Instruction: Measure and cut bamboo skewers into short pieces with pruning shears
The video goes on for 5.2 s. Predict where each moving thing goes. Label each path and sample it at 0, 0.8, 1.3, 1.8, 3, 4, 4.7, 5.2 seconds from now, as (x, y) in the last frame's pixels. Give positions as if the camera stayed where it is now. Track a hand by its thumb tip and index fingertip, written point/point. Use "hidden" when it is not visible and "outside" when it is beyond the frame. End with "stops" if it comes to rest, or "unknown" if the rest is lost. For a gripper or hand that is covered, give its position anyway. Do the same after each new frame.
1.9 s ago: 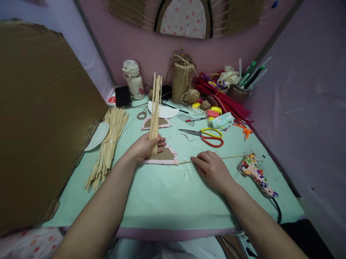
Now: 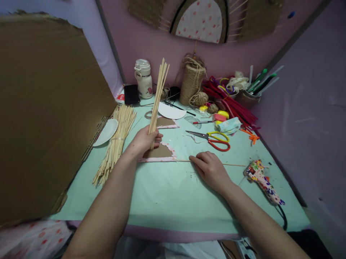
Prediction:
handful of bamboo skewers: (157, 103) (185, 122) (159, 107) (154, 105) stops
single bamboo skewer: hidden hidden (216, 133) (203, 145) (204, 149) (203, 151) (206, 153) (205, 154)
left hand: (159, 132)/(158, 132) (180, 151)/(181, 152) (165, 134)/(167, 132) (161, 130)/(164, 129) stops
right hand: (196, 161)/(190, 158) (183, 133)/(184, 138) (209, 135)/(209, 132) (202, 143)/(200, 146) (200, 148)/(196, 150) (194, 152)/(189, 154) stops

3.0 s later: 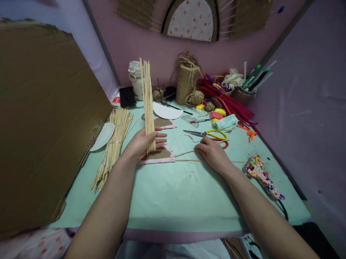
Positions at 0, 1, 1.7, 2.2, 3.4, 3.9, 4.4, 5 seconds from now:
single bamboo skewer: (202, 148) (201, 150) (205, 152) (204, 153) (207, 156) (207, 159) (207, 157) (206, 153)
right hand: (198, 148)/(195, 150) (192, 151)/(187, 154) (192, 153)/(187, 156) (191, 152)/(188, 154) (211, 144)/(213, 146) (206, 155)/(205, 154) (204, 155)/(203, 158) (205, 149)/(203, 154)

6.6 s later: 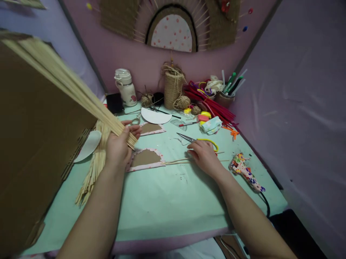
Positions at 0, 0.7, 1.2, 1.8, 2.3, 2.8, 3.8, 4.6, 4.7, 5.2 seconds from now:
handful of bamboo skewers: (81, 95) (129, 116) (139, 118) (139, 118) (144, 122) (165, 137) (175, 130) (176, 132) (177, 132) (181, 134)
single bamboo skewer: (198, 162) (198, 162) (198, 162) (198, 162) (192, 157) hidden hidden hidden hidden hidden
left hand: (131, 125)/(130, 123) (146, 136)/(147, 132) (151, 139)/(155, 135) (151, 137)/(153, 133) (155, 140)/(157, 138) (171, 156)/(175, 154) (180, 150)/(180, 154) (181, 151)/(182, 155) (181, 151)/(182, 155) (184, 153)/(183, 159)
right hand: (190, 150)/(188, 150) (187, 149)/(186, 151) (188, 147)/(187, 148) (180, 163)/(179, 158) (184, 157)/(182, 162) (175, 157)/(171, 156) (181, 140)/(184, 146) (182, 140)/(186, 145) (181, 141)/(185, 145) (180, 142)/(183, 146)

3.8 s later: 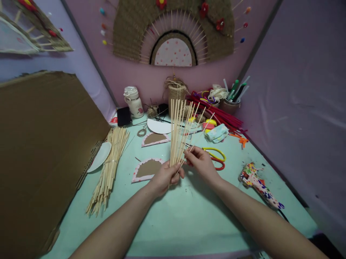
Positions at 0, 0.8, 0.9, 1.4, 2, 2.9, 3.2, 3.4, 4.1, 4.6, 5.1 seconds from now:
handful of bamboo skewers: (178, 140) (179, 143) (180, 143) (184, 144) (185, 145) (186, 145) (191, 147) (192, 147) (197, 149) stops
left hand: (183, 161)/(184, 164) (184, 162)/(187, 165) (185, 162)/(186, 165) (187, 164)/(188, 170) (186, 164)/(188, 170) (186, 163)/(191, 170) (187, 164)/(192, 172) (186, 162)/(190, 171) (184, 163)/(191, 181) (187, 164)/(189, 180) (188, 164)/(189, 177)

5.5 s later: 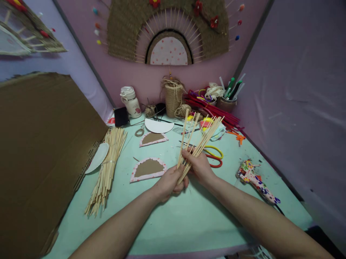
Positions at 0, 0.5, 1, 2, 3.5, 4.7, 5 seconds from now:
handful of bamboo skewers: (196, 148) (195, 148) (197, 149) (176, 127) hidden (89, 160) (86, 161)
few bamboo skewers: hidden hidden hidden hidden (125, 111) (119, 143) (127, 122)
left hand: (184, 162)/(188, 173) (183, 161)/(188, 172) (184, 163)/(190, 174) (164, 162)/(175, 176) unknown
right hand: (182, 150)/(185, 154) (183, 150)/(186, 154) (183, 149)/(184, 152) (177, 137)/(166, 141) (123, 111)/(122, 114) (113, 143)/(117, 142) (121, 117)/(124, 118)

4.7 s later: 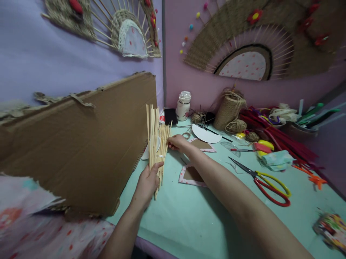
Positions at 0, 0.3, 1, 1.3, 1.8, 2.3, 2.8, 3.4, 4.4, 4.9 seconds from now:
handful of bamboo skewers: (154, 146) (152, 146) (185, 150) (199, 145) (212, 133) (204, 135) (221, 137) (224, 139) (212, 144) (213, 149)
few bamboo skewers: (169, 138) (182, 121) (200, 153) (213, 146) (230, 134) (263, 122) (248, 131) (247, 132) (260, 157) (229, 212)
left hand: (159, 161)/(163, 163) (159, 161)/(163, 164) (199, 167)/(202, 181) (212, 164)/(209, 175) (223, 154)/(216, 163) (214, 153)/(211, 165) (230, 163)/(220, 173) (233, 165)/(220, 172) (220, 158)/(217, 165) (221, 160)/(215, 168)
right hand: (165, 137)/(166, 137) (179, 116)/(180, 117) (198, 151)/(202, 152) (211, 149)/(215, 151) (228, 141)/(230, 143) (252, 129)/(255, 130) (245, 131)/(247, 132) (245, 127)/(244, 131) (256, 143)/(245, 142) (220, 183)/(220, 183)

